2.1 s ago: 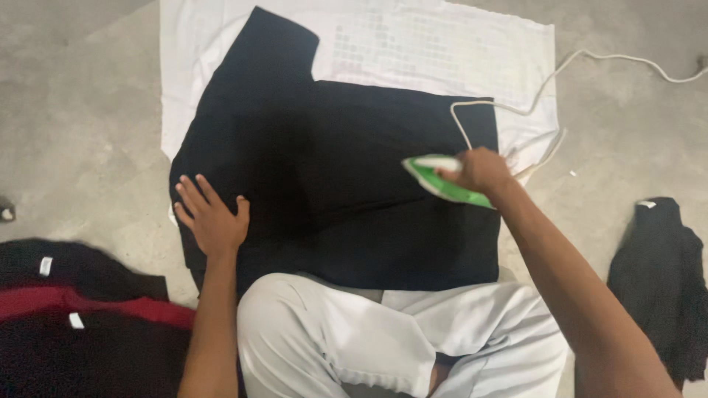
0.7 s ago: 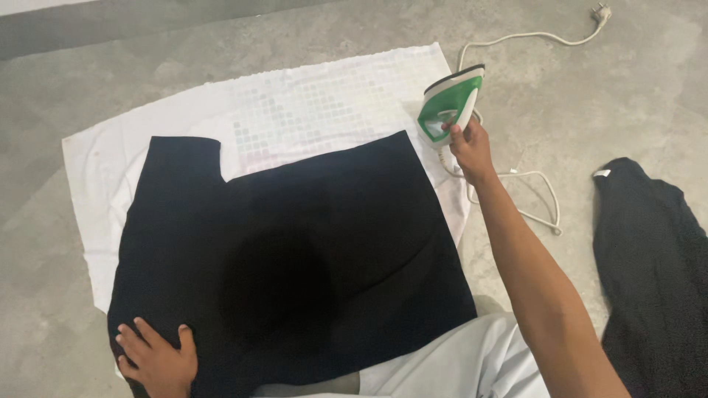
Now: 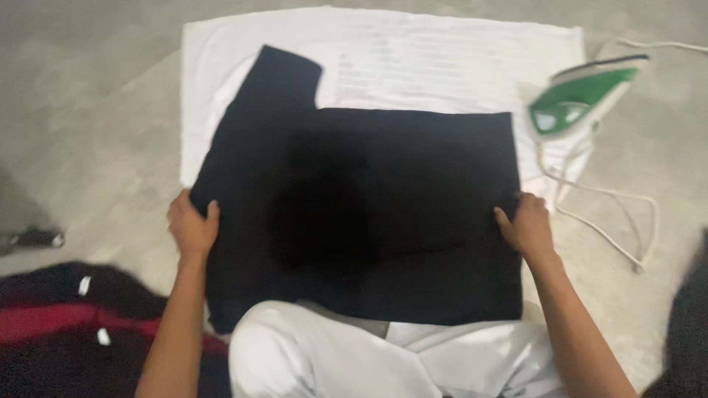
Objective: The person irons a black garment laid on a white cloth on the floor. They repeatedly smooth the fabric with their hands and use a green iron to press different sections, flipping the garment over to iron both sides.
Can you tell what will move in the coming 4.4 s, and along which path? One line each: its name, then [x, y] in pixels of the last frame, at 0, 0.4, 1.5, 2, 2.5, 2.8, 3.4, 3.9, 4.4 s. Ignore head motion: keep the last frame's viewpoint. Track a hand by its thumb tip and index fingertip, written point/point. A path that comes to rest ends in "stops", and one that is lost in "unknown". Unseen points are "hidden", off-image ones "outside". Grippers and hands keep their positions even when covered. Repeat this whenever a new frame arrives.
black T-shirt: [354, 210] [367, 211] [354, 198] [354, 108] [354, 126] [354, 126] [354, 126] [361, 153] [353, 126]
left hand: [212, 202]/[187, 188] [213, 199]/[195, 184] [194, 141]/[180, 144] [237, 118]/[223, 93] [227, 242]/[218, 227] [227, 208]/[219, 188] [224, 233]/[217, 221] [222, 145]/[208, 149] [207, 67]/[198, 70]
right hand: [498, 207]/[520, 193] [498, 207]/[530, 196] [543, 162]/[552, 169] [501, 150]/[517, 130] [463, 271]/[454, 238] [461, 245]/[467, 209] [461, 285]/[462, 240] [489, 172]/[517, 169] [524, 121]/[529, 127]

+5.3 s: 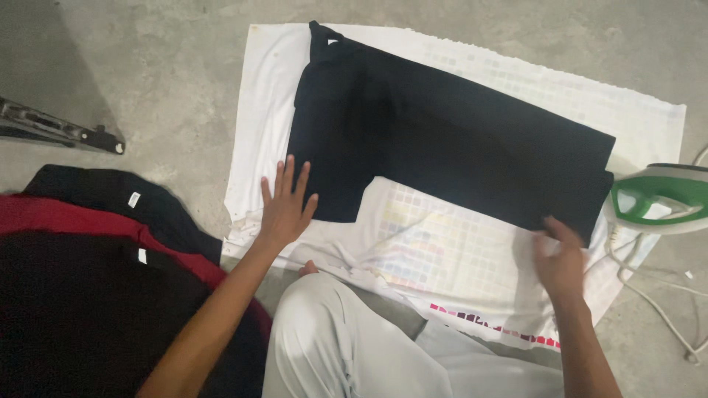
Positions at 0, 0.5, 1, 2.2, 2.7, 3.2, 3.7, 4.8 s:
green and white iron: [662, 197] [647, 198] [589, 188] [290, 164] [313, 161] [297, 182] [291, 199] [321, 160]
left hand: [315, 194]/[306, 163] [263, 209]/[259, 180] [299, 211]/[300, 185] [286, 241]/[292, 211] [285, 242]/[292, 213] [289, 242]/[292, 214] [285, 240]/[278, 231] [290, 245]/[298, 212]
right hand: [543, 239]/[552, 220] [654, 202]/[663, 210] [608, 182]/[626, 187] [302, 139]/[327, 143] [318, 140]/[343, 143] [306, 172]/[334, 167] [297, 199]/[327, 188] [317, 141]/[336, 149]

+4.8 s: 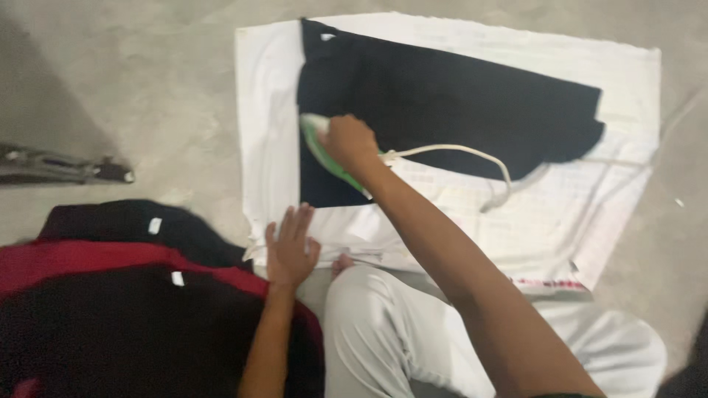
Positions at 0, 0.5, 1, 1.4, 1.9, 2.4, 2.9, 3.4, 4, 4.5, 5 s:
green and white iron: [330, 153] [463, 173] outside outside [688, 127] [673, 130] stops
black T-shirt: [431, 108] [431, 108] [431, 108] [431, 108] [428, 95] [417, 97] [442, 105] [428, 171] [421, 179] [434, 119] [424, 121]
left hand: [310, 240]/[312, 207] [308, 237]/[311, 206] [310, 231]/[313, 199] [380, 183]/[379, 167] [378, 190]/[359, 169] [359, 181]/[353, 169] [357, 169]/[358, 162] [329, 182]/[324, 174] [307, 63]/[294, 40] outside [305, 205]/[278, 194]
right hand: [319, 135]/[338, 139] [454, 161]/[469, 162] outside outside [685, 149]/[673, 140] [613, 171]/[638, 168] [586, 172]/[584, 165] [585, 210]/[582, 207] [568, 112]/[576, 109] [621, 77]/[651, 57] [553, 230]/[579, 207]

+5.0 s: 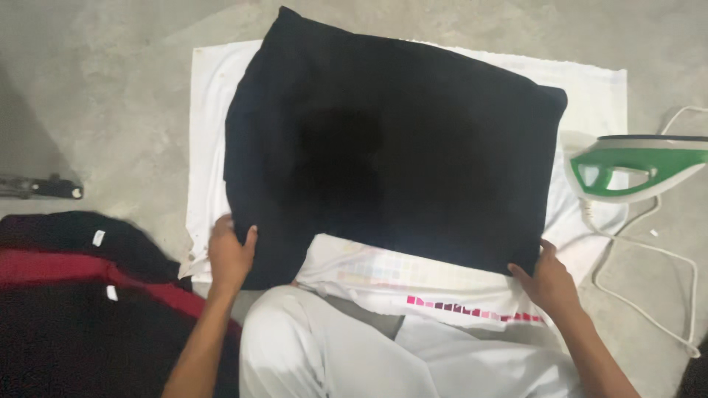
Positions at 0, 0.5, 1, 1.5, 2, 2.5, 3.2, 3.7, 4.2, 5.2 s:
green and white iron: [633, 167] [633, 167] [633, 167] [633, 167] [633, 167] [633, 167] [626, 154] [461, 241] [456, 225] [388, 236]
black T-shirt: [382, 149] [375, 199] [383, 209] [376, 196] [366, 171] stops
left hand: [251, 229]/[225, 215] [231, 288]/[214, 305] [270, 86]/[252, 63] [265, 51]/[262, 47] [278, 155]/[268, 128] [263, 243]/[256, 214] [258, 248]/[251, 216] stops
right hand: [514, 268]/[543, 244] [528, 307]/[522, 300] [537, 150]/[554, 133] [562, 106]/[561, 106] [487, 195]/[505, 171] [501, 245]/[520, 215] [631, 168]/[650, 167] [454, 239]/[483, 233] [445, 218]/[477, 215] [380, 227]/[413, 224]

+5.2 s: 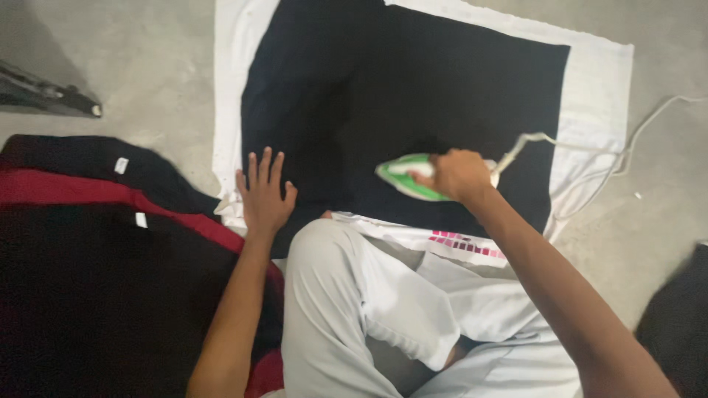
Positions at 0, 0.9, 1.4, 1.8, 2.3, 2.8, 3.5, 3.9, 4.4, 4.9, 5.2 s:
green and white iron: [420, 177] [320, 153] [309, 146] [293, 143] [436, 116] [447, 128] [504, 86] [495, 149] [496, 162] [502, 161] [530, 131]
left hand: [290, 184]/[281, 153] [271, 196]/[257, 161] [266, 169]/[255, 136] [259, 177]/[239, 123] [256, 184]/[237, 125] [276, 164]/[238, 124] stops
right hand: [416, 166]/[443, 167] [300, 140]/[334, 142] [288, 137]/[323, 137] [270, 133]/[301, 130] [420, 95]/[452, 105] [450, 119]/[469, 123] [498, 57]/[525, 78] [493, 136]/[517, 141] [495, 143]/[519, 157] [502, 146]/[527, 163] [529, 107]/[553, 126]

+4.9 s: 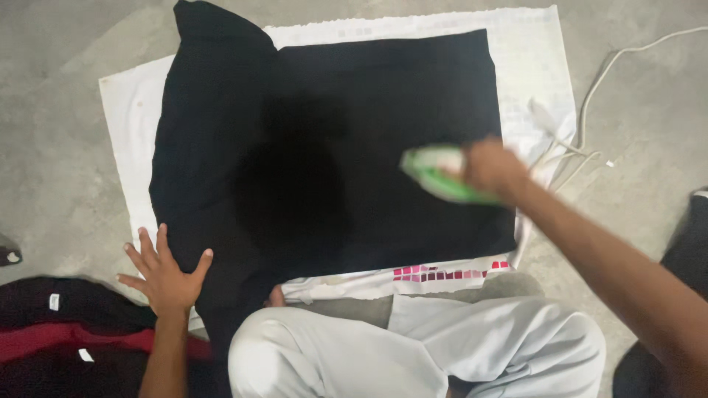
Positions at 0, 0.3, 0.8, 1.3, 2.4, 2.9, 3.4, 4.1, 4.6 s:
green and white iron: [448, 175] [470, 133] [362, 196] [328, 216] [294, 124] [252, 138] [216, 129] [214, 123] [223, 143]
left hand: [210, 251]/[162, 225] [210, 251]/[161, 225] [203, 247]/[160, 225] [199, 118]/[184, 98] [220, 246]/[199, 217] [218, 246]/[195, 217] stops
right hand: [440, 163]/[473, 170] [456, 113]/[491, 122] [345, 195]/[377, 183] [319, 224]/[347, 208] [268, 114]/[308, 112] [223, 126]/[265, 121] [176, 111]/[220, 101] [175, 107]/[218, 98] [185, 128]/[228, 120]

